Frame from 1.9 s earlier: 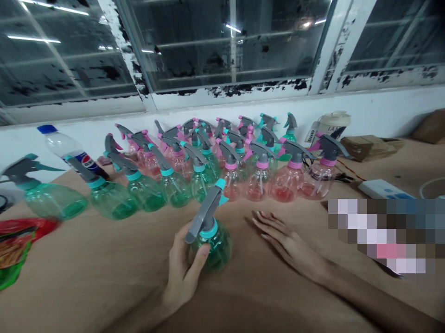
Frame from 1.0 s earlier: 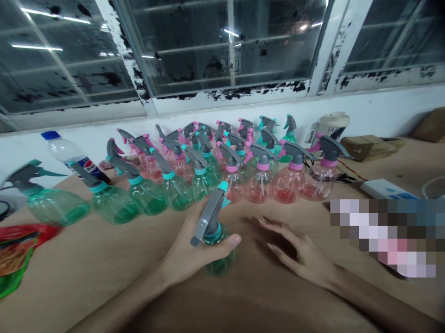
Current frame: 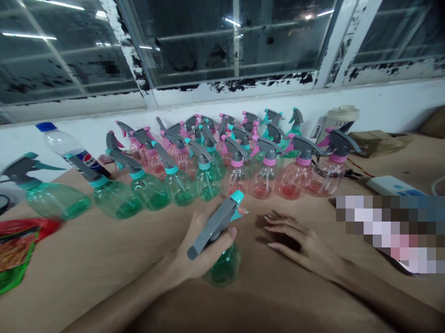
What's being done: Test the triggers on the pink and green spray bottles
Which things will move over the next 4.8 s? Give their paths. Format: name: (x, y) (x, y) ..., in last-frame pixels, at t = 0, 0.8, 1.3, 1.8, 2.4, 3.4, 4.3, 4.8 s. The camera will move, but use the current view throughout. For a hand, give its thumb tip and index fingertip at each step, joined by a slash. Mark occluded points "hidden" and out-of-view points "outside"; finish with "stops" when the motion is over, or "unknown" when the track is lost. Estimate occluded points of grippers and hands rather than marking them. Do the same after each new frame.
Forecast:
right hand: (274, 245)/(265, 230) (279, 231)/(272, 217) (278, 231)/(272, 215) (278, 234)/(274, 212) stops

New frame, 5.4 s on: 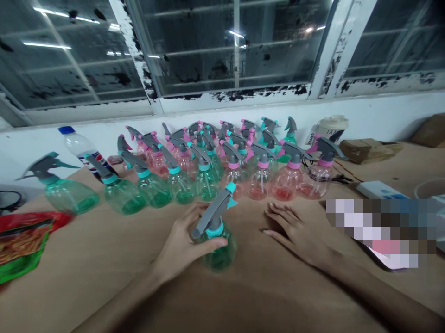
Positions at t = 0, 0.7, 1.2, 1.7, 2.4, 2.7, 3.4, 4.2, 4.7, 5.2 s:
green spray bottle with grey head: (218, 240) (87, 237) (93, 210) (96, 195) (95, 191) stops
green spray bottle with grey head: (121, 191) (121, 191) (121, 191) (121, 191) (121, 191) (117, 200) (155, 221) (223, 260) (224, 259) (220, 260)
left hand: (224, 239)/(219, 218) (75, 228)/(65, 232) unknown

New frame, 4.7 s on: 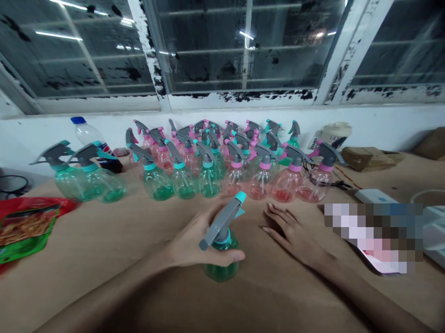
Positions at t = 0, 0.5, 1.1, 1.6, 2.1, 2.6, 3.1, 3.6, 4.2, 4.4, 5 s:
left hand: (238, 255)/(240, 200) (227, 234)/(246, 213) (234, 227)/(238, 227) (231, 229)/(239, 224) (230, 230)/(243, 220) (229, 234)/(245, 215) (228, 233)/(244, 217) (233, 232)/(249, 215) (235, 229)/(240, 230) (234, 229)/(247, 219) (235, 228)/(246, 221)

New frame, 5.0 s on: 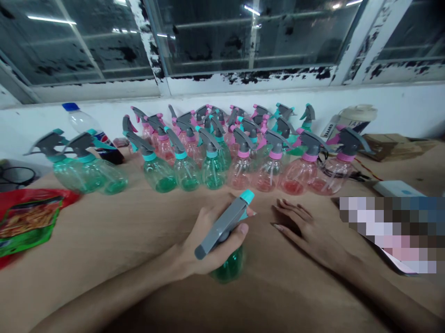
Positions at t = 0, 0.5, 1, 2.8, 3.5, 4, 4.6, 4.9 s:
green spray bottle with grey head: (227, 252) (230, 251) (232, 248) hidden (125, 167) stops
green spray bottle with grey head: (158, 170) (158, 170) (158, 170) (158, 170) (158, 170) (156, 173) (185, 224) (218, 226)
left hand: (243, 225)/(256, 217) (251, 227)/(260, 209) (260, 242)/(249, 199) unknown

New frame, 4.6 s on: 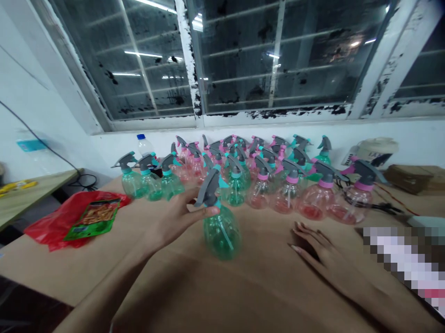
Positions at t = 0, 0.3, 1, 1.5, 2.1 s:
green spray bottle with grey head: (218, 224) (242, 231) (248, 236) (247, 235) (245, 238)
left hand: (218, 207)/(213, 205) (248, 223)/(242, 220) (263, 236)/(257, 194) (257, 217)/(263, 208) (257, 218)/(265, 213)

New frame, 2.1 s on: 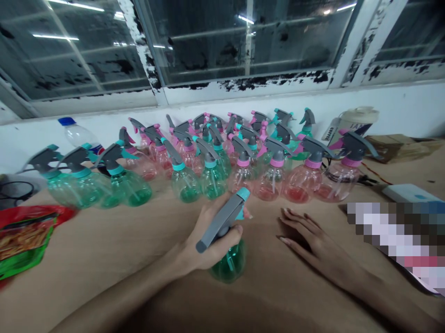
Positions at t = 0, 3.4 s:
left hand: (239, 227)/(249, 218) (244, 221)/(253, 201)

